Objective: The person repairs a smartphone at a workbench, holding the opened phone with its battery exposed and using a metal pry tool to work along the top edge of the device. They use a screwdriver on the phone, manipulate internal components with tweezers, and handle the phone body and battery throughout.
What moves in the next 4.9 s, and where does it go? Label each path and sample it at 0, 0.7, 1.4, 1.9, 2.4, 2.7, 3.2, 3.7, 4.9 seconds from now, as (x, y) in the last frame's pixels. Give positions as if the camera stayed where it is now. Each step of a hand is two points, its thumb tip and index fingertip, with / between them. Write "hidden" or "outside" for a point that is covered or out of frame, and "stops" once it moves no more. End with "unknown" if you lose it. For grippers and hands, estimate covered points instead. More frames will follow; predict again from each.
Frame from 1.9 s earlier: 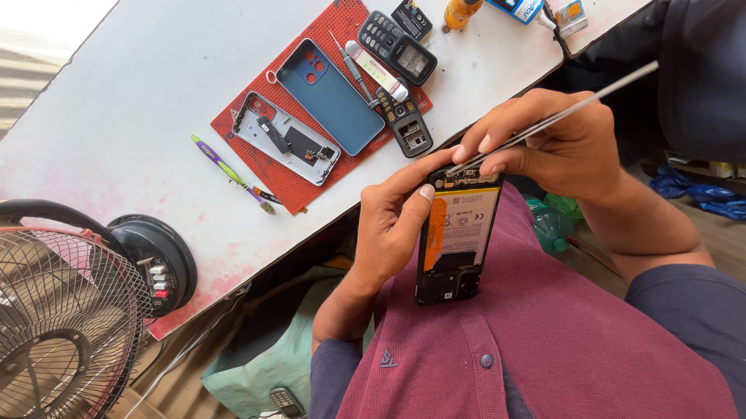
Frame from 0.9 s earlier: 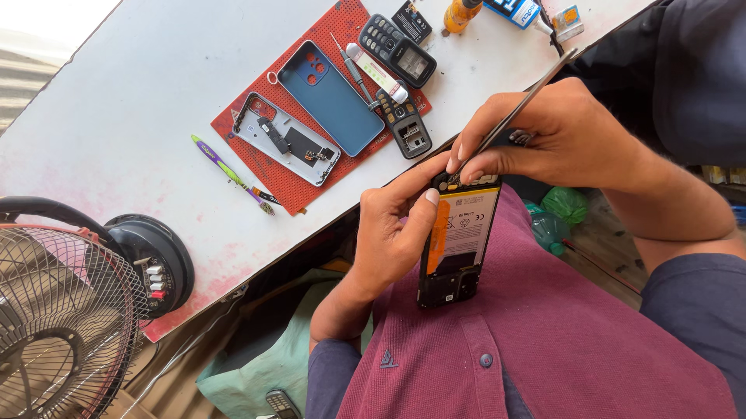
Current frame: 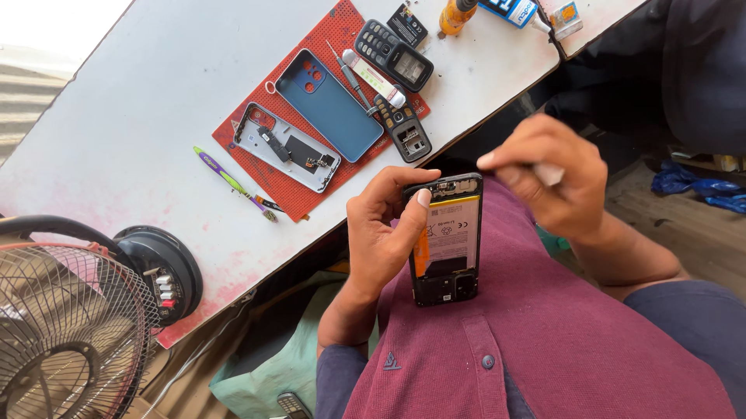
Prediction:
opened black smartphone with exposed battery: (446, 239) (447, 245) (444, 245) (444, 246) (444, 245) (443, 246) (444, 245) (443, 255) (431, 248)
long metal tweezers: (534, 172) (490, 236) (479, 236) (477, 239) (481, 239) (477, 238) (505, 210) (497, 202) (520, 159)
left hand: (426, 194)/(433, 176) (420, 195)/(434, 179) (415, 192)/(430, 176) (422, 202)/(430, 179) (423, 202)/(432, 179) (425, 202)/(432, 180) (428, 207)/(430, 187) (435, 233)/(424, 212) (409, 214)/(404, 205)
right hand: (506, 164)/(498, 155) (463, 196)/(460, 182) (462, 192)/(449, 182) (464, 189)/(448, 185) (472, 185)/(449, 184) (466, 190)/(446, 186) (457, 206)/(455, 181) (455, 235)/(453, 216) (496, 180)/(469, 184)

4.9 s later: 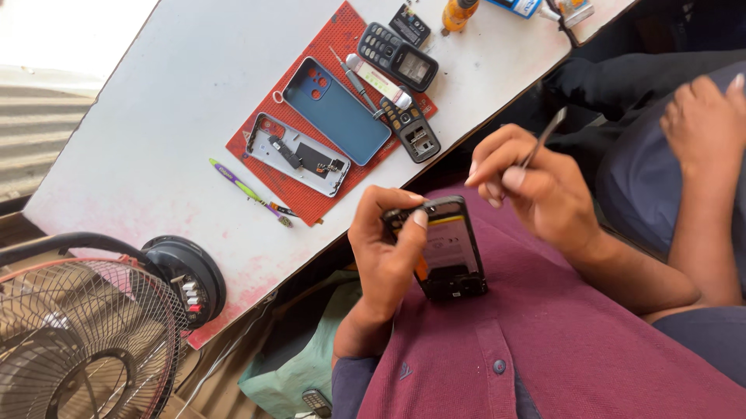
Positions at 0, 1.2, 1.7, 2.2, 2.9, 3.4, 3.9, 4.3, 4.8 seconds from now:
opened black smartphone with exposed battery: (443, 249) (443, 246) (443, 245) (443, 244) (445, 249) (437, 233) (445, 229) (447, 225) (452, 237)
long metal tweezers: (530, 156) (534, 219) (532, 222) (530, 220) (534, 206) (505, 204) (506, 203) (503, 219) (506, 233)
left hand: (420, 216)/(414, 207) (427, 207)/(410, 195) (430, 208)/(412, 197) (429, 207)/(412, 197) (426, 215)/(416, 203) (440, 227)/(411, 224) (447, 229)/(426, 223) (447, 230)/(440, 213) (455, 237)/(447, 219)
right hand: (506, 179)/(479, 184) (469, 216)/(472, 201) (467, 217)/(470, 206) (467, 215)/(471, 204) (485, 217)/(491, 191) (460, 219)/(470, 194) (463, 213)/(475, 193) (463, 228)/(474, 200) (462, 233)/(472, 220)

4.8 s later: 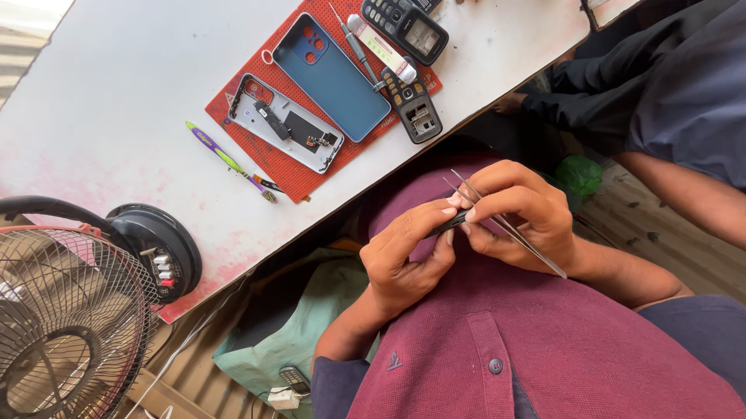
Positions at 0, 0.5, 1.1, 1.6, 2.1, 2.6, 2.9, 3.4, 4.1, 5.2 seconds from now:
opened black smartphone with exposed battery: (450, 226) (452, 227) (454, 223) (453, 197) (461, 202) (457, 198) (450, 184) (455, 230) (460, 231) (461, 231)
long metal tweezers: (507, 226) (508, 233) (509, 228) (520, 172) (515, 166) (503, 155) (528, 131) (591, 206) (544, 223) (562, 217)
left hand: (452, 225)/(447, 207) (453, 224)/(448, 210) (455, 221)/(451, 206) (440, 197)/(434, 164) (444, 185)/(438, 163) (437, 172)/(433, 146) (429, 163)/(424, 123) (438, 203)/(430, 152) (444, 203)/(440, 160) (446, 203)/(445, 161)
right hand: (460, 222)/(473, 210) (460, 227)/(476, 219) (463, 223)/(480, 213) (471, 183)/(486, 159) (463, 174)/(479, 147) (461, 161)/(475, 133) (496, 124)/(494, 101) (500, 203)/(512, 173) (471, 209)/(485, 198) (483, 210)/(503, 186)

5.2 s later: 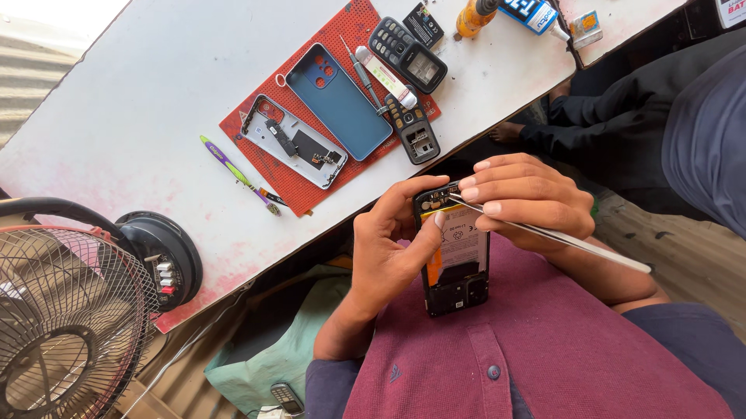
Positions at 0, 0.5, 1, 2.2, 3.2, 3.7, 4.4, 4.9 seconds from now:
long metal tweezers: (548, 234) (536, 229) (547, 227) (555, 198) (550, 181) (503, 198) (490, 212) (483, 214)
left hand: (441, 219)/(441, 180) (428, 213)/(437, 177) (425, 210)/(432, 179) (424, 204)/(436, 177) (427, 200)/(438, 172) (414, 198)/(438, 171) (416, 201)/(438, 173) (429, 198)/(437, 177)
right hand: (475, 226)/(494, 204) (472, 216)/(491, 205) (482, 206)/(501, 201) (490, 206)/(502, 191) (492, 196)/(508, 178) (471, 200)/(466, 194) (475, 204)/(470, 202) (469, 203)/(465, 206)

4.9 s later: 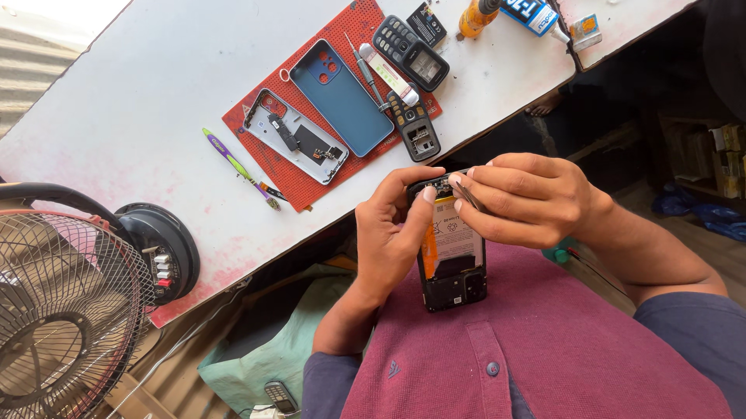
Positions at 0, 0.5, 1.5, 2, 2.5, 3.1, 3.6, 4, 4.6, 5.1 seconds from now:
long metal tweezers: (483, 209) (485, 207) (480, 206) (481, 207) (480, 211) (515, 195) (509, 231) (507, 239) (504, 226) (501, 222)
left hand: (429, 194)/(437, 173) (429, 190)/(437, 174) (410, 193)/(439, 171) (413, 195)/(443, 170) (437, 197)/(441, 175) (449, 215)/(446, 198) (454, 245)/(446, 228) (455, 251)/(447, 238) (445, 244)/(438, 225) (454, 238)/(441, 222)
right hand: (469, 199)/(465, 201) (468, 198)/(468, 201) (469, 203)/(469, 200) (473, 203)/(472, 200) (462, 203)/(466, 203) (466, 217)/(493, 189) (458, 251)/(491, 227) (460, 262)/(489, 238) (463, 252)/(484, 227) (459, 244)/(480, 220)

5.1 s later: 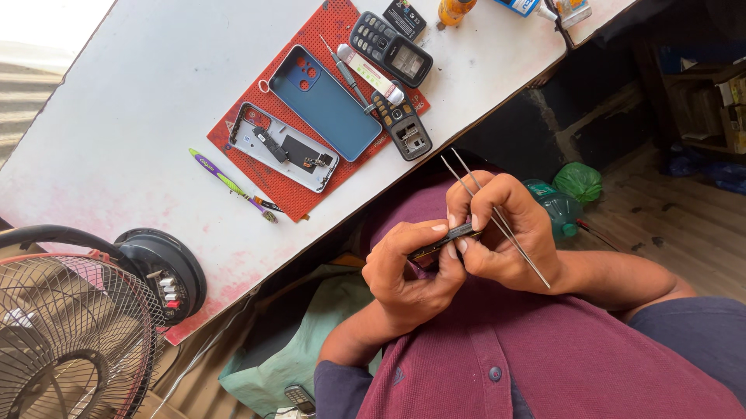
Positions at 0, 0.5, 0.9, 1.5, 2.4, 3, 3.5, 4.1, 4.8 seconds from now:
opened black smartphone with exposed battery: (444, 246) (434, 236) (432, 235) (431, 231) (441, 225) (442, 226) (432, 221) stops
long metal tweezers: (499, 220) (492, 208) (490, 206) (489, 200) (479, 185) stops
left hand: (453, 239)/(437, 226) (439, 224)/(419, 211) (440, 223)/(416, 207) (435, 215)/(417, 198) (427, 212)/(427, 183) (426, 209)/(430, 183) (401, 198)/(406, 172) stops
right hand: (458, 244)/(478, 220) (453, 234)/(462, 206) (451, 231)/(458, 203) (449, 222)/(457, 196) (438, 210)/(454, 177) (441, 207)/(455, 176) (447, 202)/(448, 167) stops

